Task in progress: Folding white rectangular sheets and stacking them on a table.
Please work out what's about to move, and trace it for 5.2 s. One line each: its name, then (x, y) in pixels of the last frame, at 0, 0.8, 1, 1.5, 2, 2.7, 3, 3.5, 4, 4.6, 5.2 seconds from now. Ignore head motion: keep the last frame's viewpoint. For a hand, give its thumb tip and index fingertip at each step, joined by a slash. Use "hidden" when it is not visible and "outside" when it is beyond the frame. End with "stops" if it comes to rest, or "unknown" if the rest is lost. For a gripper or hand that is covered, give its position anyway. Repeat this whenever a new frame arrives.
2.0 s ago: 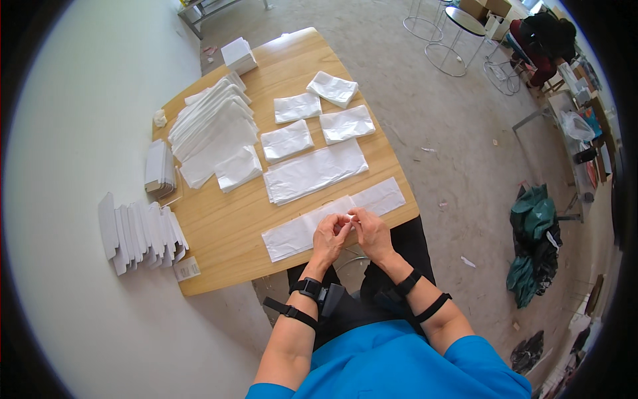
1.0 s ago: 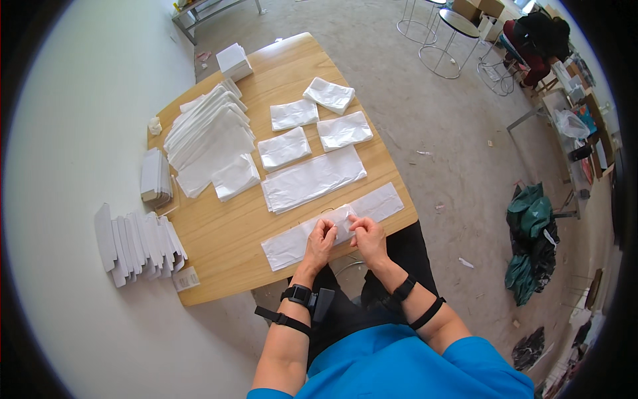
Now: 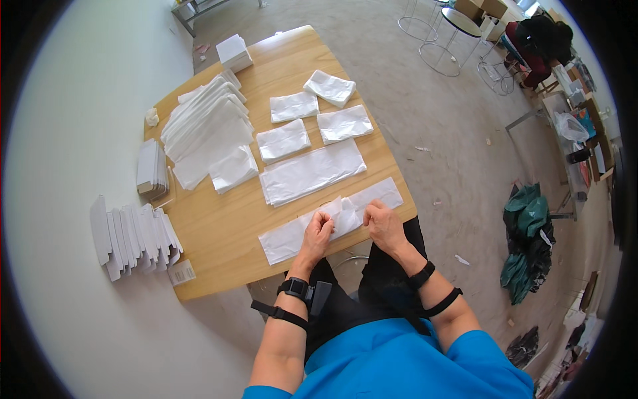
white rectangular sheet: (377, 195) (377, 195) (377, 195) (372, 200) (372, 202) (370, 203) (371, 202) (372, 202) (370, 201) (338, 214) (329, 222)
white rectangular sheet: (297, 234) (298, 233) (283, 238) stops
left hand: (332, 220)/(332, 221) (317, 222)/(319, 222) (246, 253)/(249, 250) (349, 228)/(349, 217) (342, 224)/(335, 202) unknown
right hand: (371, 217)/(368, 221) (358, 213)/(349, 207) (361, 212)/(352, 207) (395, 191)/(402, 191) (394, 192)/(400, 196) (396, 192)/(400, 195) (396, 191)/(401, 195) (396, 192)/(400, 195) (390, 198)/(398, 192) (346, 218)/(347, 210) (358, 206)/(362, 207)

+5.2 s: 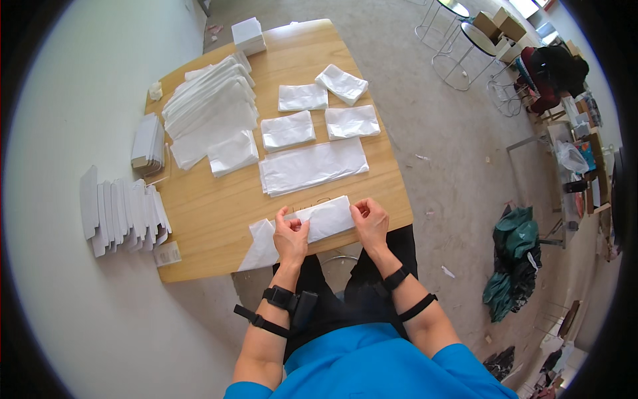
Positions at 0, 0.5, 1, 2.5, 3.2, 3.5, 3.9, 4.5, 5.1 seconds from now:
white rectangular sheet: (267, 237) (267, 237) (267, 237) (252, 254) (327, 220) (329, 217) (334, 216) stops
left hand: (306, 221)/(286, 209) (304, 220)/(286, 205) (302, 220)/(288, 208) (262, 269)/(258, 260) (289, 251)/(291, 224) (289, 250)/(293, 224) (291, 249)/(296, 225) (291, 250)/(304, 230) (292, 251)/(303, 231)
right hand: (354, 205)/(359, 207) (350, 205)/(355, 206) (351, 205)/(357, 207) (277, 295)/(261, 268) (370, 203)/(372, 194) (374, 203)/(377, 191) (380, 199)/(382, 189) (384, 201)/(389, 189) (386, 197)/(391, 187)

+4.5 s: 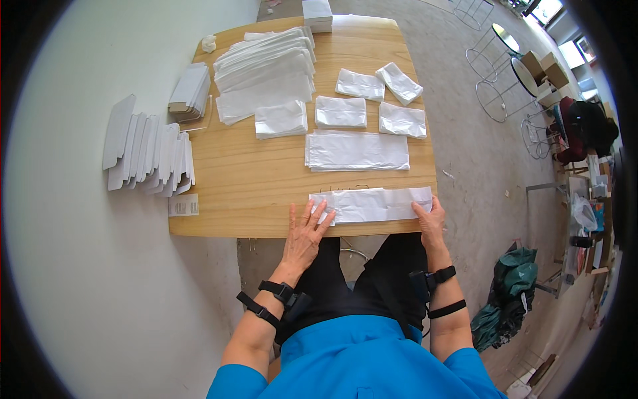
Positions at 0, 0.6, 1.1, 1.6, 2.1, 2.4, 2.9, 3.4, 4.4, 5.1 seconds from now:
left hand: (316, 229)/(334, 212) (316, 231)/(333, 213) (317, 231)/(332, 212) (316, 218)/(309, 213) (349, 220)/(345, 216) (331, 221)/(330, 212) (316, 230)/(319, 224) (317, 228)/(324, 208) (322, 223)/(338, 208) (320, 224)/(337, 209)
right hand: (414, 203)/(420, 193) (416, 200)/(422, 192) (353, 206)/(351, 197) (352, 204)/(350, 198) (359, 199)/(355, 206) (363, 199)/(367, 203) (347, 199)/(353, 201) (373, 201)/(375, 203) (382, 201)/(384, 203) (394, 197)/(397, 200)

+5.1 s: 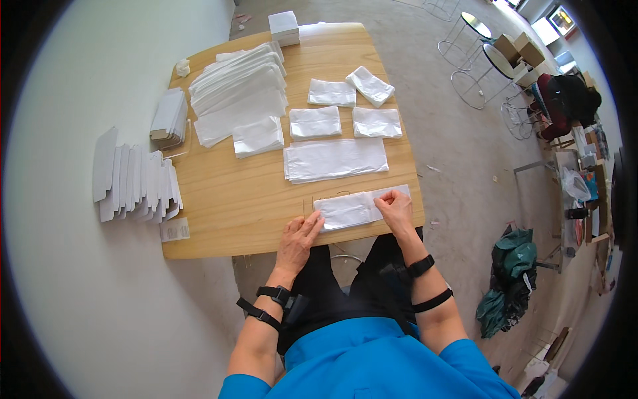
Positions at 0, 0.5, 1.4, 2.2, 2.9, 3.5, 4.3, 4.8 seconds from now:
white rectangular sheet: (362, 207) (397, 200) stops
white rectangular sheet: (336, 160) (340, 160) (326, 163) (315, 253) (314, 218) (316, 216) (312, 217) (309, 217)
left hand: (308, 234)/(322, 219) (303, 233)/(308, 214) (298, 170)/(300, 172) (264, 259)/(267, 257) (266, 223)/(268, 224) (272, 222)/(268, 221) (356, 222)/(356, 215) (353, 218)/(349, 216)
right hand: (378, 200)/(381, 202) (312, 172)/(317, 170) (360, 166)/(339, 171) (369, 243)/(365, 241) (363, 210)/(368, 209) (362, 209)/(368, 209) (364, 217)/(370, 212) (362, 219)/(366, 213)

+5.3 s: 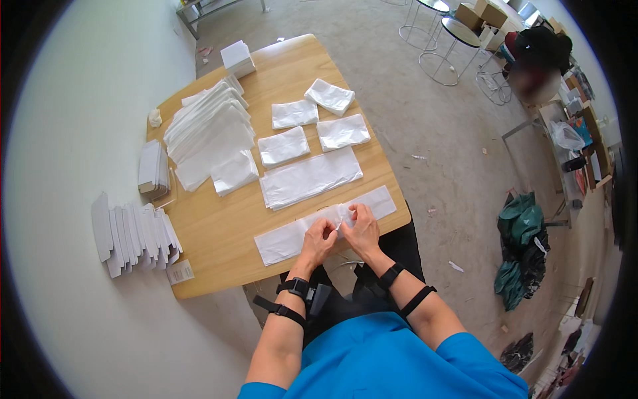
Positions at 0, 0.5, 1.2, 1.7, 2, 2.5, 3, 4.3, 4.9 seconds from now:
white rectangular sheet: (376, 201) (376, 201) (376, 201) (376, 201) (376, 201) (369, 208) (367, 210) (324, 227) (324, 227)
white rectangular sheet: (297, 235) (298, 236) (290, 239) (269, 244) stops
left hand: (335, 230)/(331, 230) (336, 231)/(332, 231) (338, 229)/(335, 228) (258, 252)/(257, 248) (250, 264)/(245, 263) (336, 223)/(334, 218) (347, 231)/(342, 210) (309, 229)/(294, 220) (307, 228)/(295, 217)
right hand: (346, 220)/(354, 210) (364, 217)/(365, 203) (357, 219)/(355, 202) (357, 218)/(356, 199) (358, 215)/(358, 202) (393, 195)/(399, 193) (390, 199)/(395, 199) (349, 214)/(354, 215) (347, 213)/(354, 214)

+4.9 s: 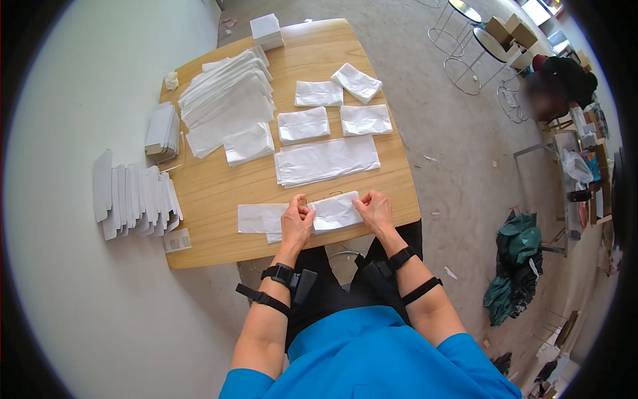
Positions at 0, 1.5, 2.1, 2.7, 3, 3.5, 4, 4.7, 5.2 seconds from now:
white rectangular sheet: (269, 219) (305, 219) (347, 209) (349, 208) (348, 209) (349, 206) stops
left hand: (314, 211)/(304, 197) (333, 239)/(325, 226) (321, 245)/(306, 214) unknown
right hand: (357, 201)/(363, 203) (336, 207)/(344, 213) (392, 190)/(393, 193) (394, 188)/(399, 190) (389, 194)/(394, 183) (330, 215)/(325, 211) (330, 214)/(326, 211) (324, 212)/(324, 212) (353, 201)/(358, 209)

